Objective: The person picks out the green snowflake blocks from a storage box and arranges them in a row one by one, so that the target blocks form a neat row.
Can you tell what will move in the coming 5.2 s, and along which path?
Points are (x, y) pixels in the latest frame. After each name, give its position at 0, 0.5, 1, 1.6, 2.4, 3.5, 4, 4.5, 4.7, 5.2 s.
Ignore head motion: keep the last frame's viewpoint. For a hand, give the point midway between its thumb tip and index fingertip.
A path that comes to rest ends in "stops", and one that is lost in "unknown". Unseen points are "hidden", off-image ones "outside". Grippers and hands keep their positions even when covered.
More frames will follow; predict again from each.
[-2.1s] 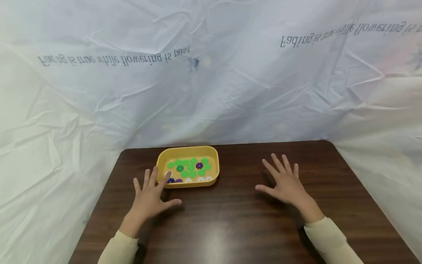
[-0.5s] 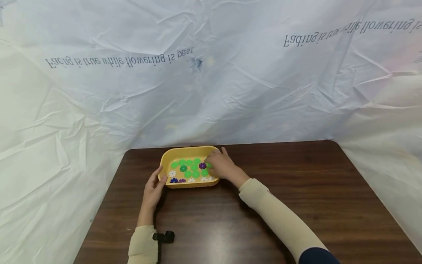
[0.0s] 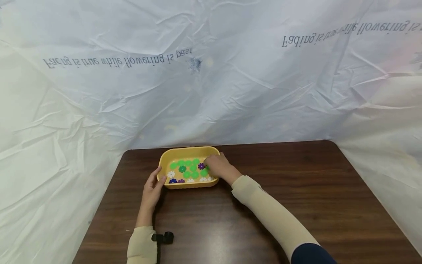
light green snowflake block: hidden hidden hidden (209, 166) (221, 159) (234, 162) (234, 164) (236, 168) stops
left hand: (163, 173) (162, 174) (163, 174) (162, 174) (162, 174) (163, 174) (163, 172) (165, 180) stops
right hand: (207, 170) (210, 172) (206, 171) (205, 169) (218, 161) (232, 165) (232, 167) (235, 171) (235, 171) (224, 162)

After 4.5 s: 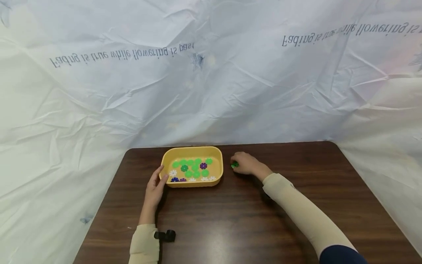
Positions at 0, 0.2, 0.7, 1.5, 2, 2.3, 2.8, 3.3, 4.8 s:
right hand: (233, 167) (233, 167) (222, 158) (204, 167) (206, 169) (204, 170) (206, 172) (205, 174) (201, 174)

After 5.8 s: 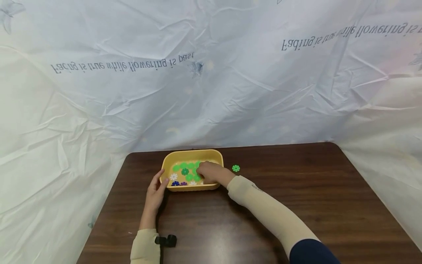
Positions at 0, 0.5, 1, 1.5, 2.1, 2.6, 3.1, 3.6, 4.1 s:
light green snowflake block: hidden hidden hidden (210, 171) (219, 166) (229, 163) (240, 163) (243, 165) (245, 166)
right hand: (204, 182) (206, 180) (207, 179) (210, 179) (218, 171) (229, 169) (241, 169) (243, 171) (245, 172)

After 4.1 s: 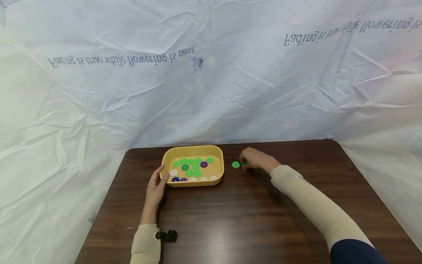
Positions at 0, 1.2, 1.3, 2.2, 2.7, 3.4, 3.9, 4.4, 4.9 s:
light green snowflake block: (210, 160) (210, 160) hidden hidden hidden (212, 161) (224, 159) (241, 158) (251, 160)
right hand: (245, 169) (210, 164) (210, 165) (210, 165) (211, 165) (211, 167) (224, 164) (241, 164) (251, 166)

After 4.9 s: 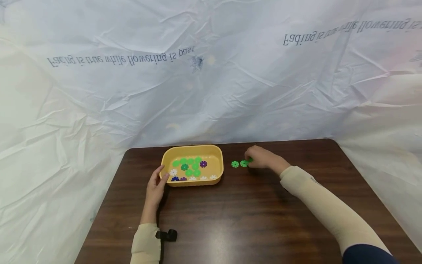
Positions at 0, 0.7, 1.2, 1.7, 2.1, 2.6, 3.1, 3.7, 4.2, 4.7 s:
light green snowflake block: (196, 173) (196, 173) (196, 173) (196, 173) (196, 173) hidden hidden (202, 172) (210, 166) (225, 154)
right hand: (250, 165) (253, 167) (253, 168) (231, 158) (205, 169) (202, 176) (203, 173) (201, 177) (207, 172) (224, 161)

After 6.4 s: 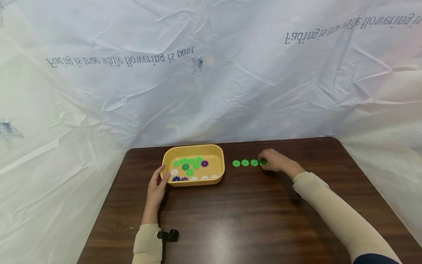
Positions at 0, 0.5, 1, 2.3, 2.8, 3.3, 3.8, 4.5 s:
light green snowflake block: (196, 166) (196, 166) (196, 166) (198, 168) (210, 166) (226, 161) (248, 157) (267, 159)
right hand: (263, 165) (259, 161) (210, 163) (196, 172) (207, 171) (223, 166) (246, 160) (265, 163)

